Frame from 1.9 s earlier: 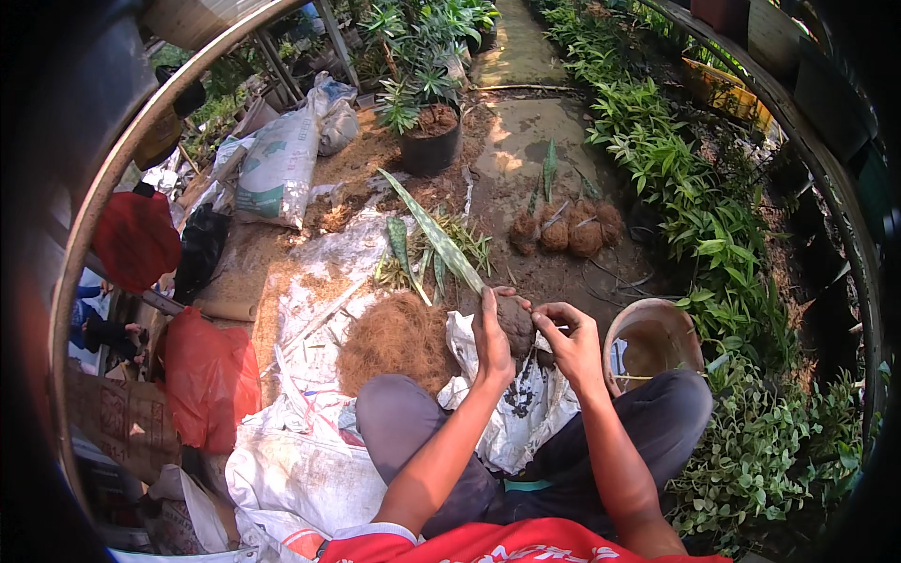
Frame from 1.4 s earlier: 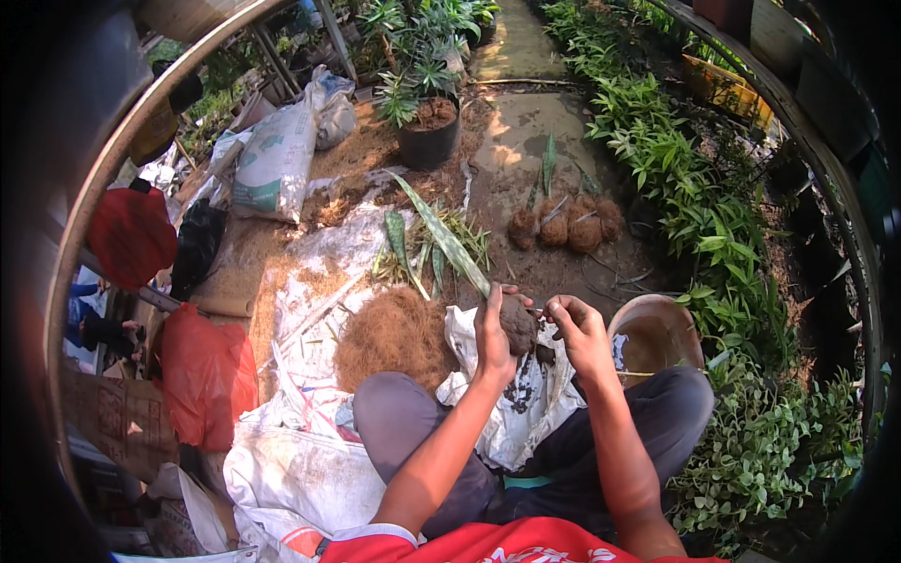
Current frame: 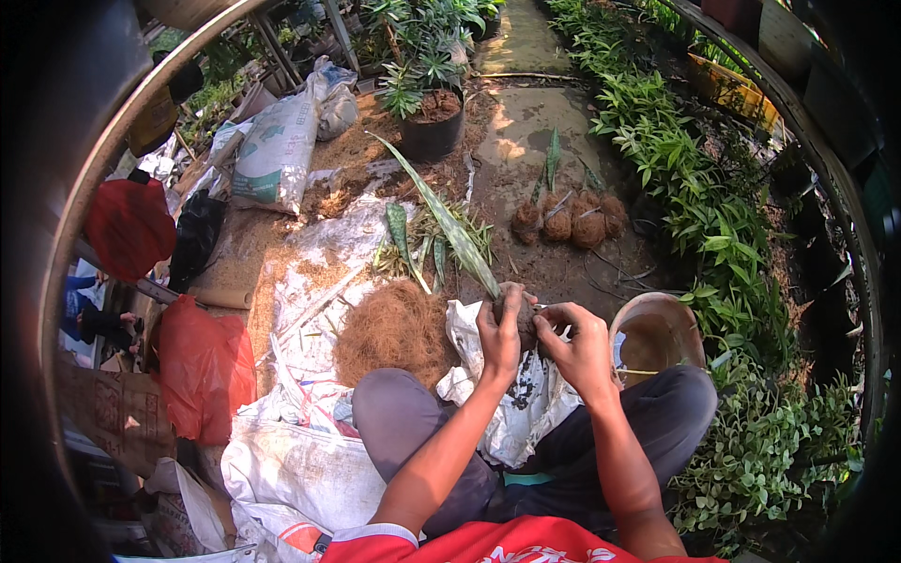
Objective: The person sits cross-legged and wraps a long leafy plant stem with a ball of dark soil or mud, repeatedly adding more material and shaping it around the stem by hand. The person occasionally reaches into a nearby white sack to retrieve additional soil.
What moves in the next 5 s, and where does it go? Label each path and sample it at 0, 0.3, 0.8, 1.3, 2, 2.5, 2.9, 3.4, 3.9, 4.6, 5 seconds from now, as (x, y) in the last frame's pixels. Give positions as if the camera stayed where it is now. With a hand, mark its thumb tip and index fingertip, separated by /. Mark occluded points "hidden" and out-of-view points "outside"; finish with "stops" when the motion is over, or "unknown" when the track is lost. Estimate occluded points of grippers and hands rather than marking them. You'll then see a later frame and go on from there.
snake plant leaf with mud ball: (518, 312) (519, 314) (517, 315) (518, 316) (514, 315) (530, 301) (543, 306) (549, 311) (549, 323) stops
left hand: (512, 289)/(519, 287) (510, 288)/(518, 286) (507, 287)/(517, 288) (504, 286)/(514, 286) (495, 283)/(513, 285) (508, 282)/(521, 271) (546, 310)/(540, 276) (554, 320)/(558, 283) (568, 333)/(573, 299) (562, 344)/(568, 307) (558, 339)/(569, 310)
right hand: (541, 322)/(547, 315) (546, 317)/(545, 317) (548, 310)/(541, 317) (539, 319)/(540, 310) (587, 264)/(583, 275) (545, 258)/(519, 262) (558, 277)/(534, 284) (566, 276)/(538, 276) (574, 288)/(548, 285) (560, 295)/(540, 289) (564, 290)/(548, 288)

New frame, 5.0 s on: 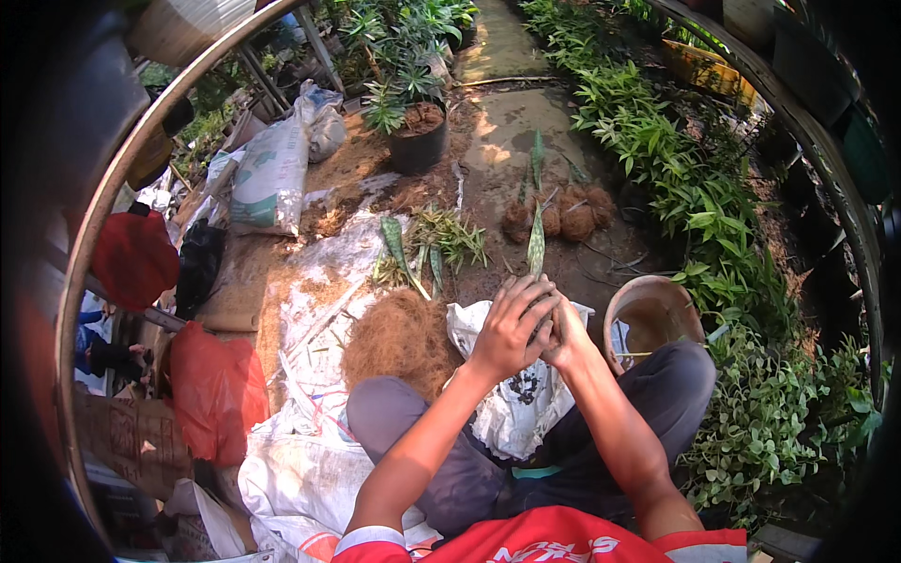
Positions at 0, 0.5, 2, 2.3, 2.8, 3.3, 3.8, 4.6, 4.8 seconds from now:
snake plant leaf with mud ball: (538, 315) (540, 304) (528, 296) (531, 308) (528, 299) (505, 313) (449, 309) (427, 315) (428, 315)
left hand: (548, 326)/(556, 297) (542, 319)/(530, 270) (535, 296)/(482, 263) (567, 320)/(545, 287) (550, 326)/(512, 258) (510, 285)/(514, 282) (419, 280)/(443, 269) (393, 290)/(413, 279) (393, 290)/(412, 281)
right hand: (552, 280)/(536, 279) (556, 266)/(525, 280) (550, 269)/(515, 262) (547, 287)/(516, 273) (546, 269)/(519, 263) (522, 286)/(528, 258) (504, 338)/(514, 338) (519, 345)/(527, 343) (522, 339)/(524, 339)

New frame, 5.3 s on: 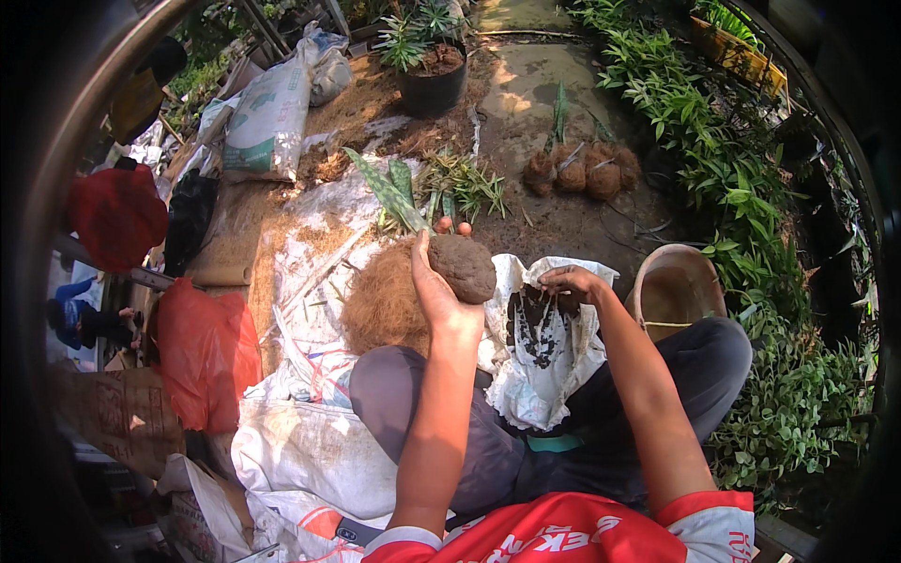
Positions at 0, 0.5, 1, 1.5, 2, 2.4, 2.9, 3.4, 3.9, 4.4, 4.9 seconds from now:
snake plant leaf with mud ball: (460, 266) (457, 266) (457, 269) (460, 267) (459, 266) (472, 268) (500, 274) (537, 302) (543, 297) (537, 293) (536, 293)
handful of dark soil: hidden hidden hidden hidden hidden (539, 326) (551, 314) (578, 295) (554, 292) hidden hidden
left hand: (420, 234)/(443, 224) (418, 236)/(439, 226) (417, 239)/(438, 227) (420, 239)/(443, 227) (419, 237)/(443, 227) (432, 240)/(452, 232) (457, 247)/(494, 239) (519, 273)/(542, 273) (529, 278)/(539, 278) (528, 278)/(534, 274) (541, 280)/(536, 273)
right hand: (542, 279)/(539, 281) (563, 232)/(589, 212) (537, 304)/(537, 300) (534, 313)/(529, 296) (531, 332)/(525, 312) (539, 337)/(534, 331) (559, 301)/(548, 303) (591, 281)/(581, 281) (562, 282)/(553, 282) (551, 290)/(543, 277) (543, 288)/(547, 266)

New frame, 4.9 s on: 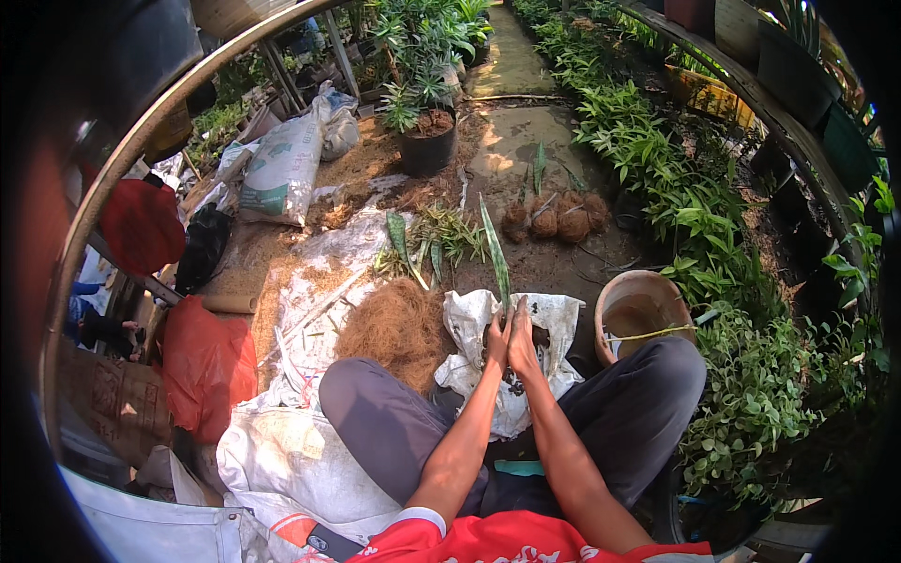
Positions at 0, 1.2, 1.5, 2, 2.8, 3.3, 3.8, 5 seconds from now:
snake plant leaf with mud ball: (508, 324) (528, 327) (530, 330) (537, 336) (525, 340) (516, 342) (518, 340) (521, 334)
left hand: (513, 313)/(511, 309) (531, 326)/(528, 301) (532, 323)/(532, 302) (547, 335)/(547, 321) (535, 336)/(538, 324) (519, 337)/(523, 325) (518, 334)/(524, 325) (521, 332)/(522, 317)
right hand: (511, 314)/(518, 298) (534, 319)/(520, 312) (534, 320)/(521, 312) (550, 316)/(540, 311) (532, 319)/(515, 317) (525, 319)/(510, 323) (527, 320)/(513, 322) (532, 316)/(515, 329)

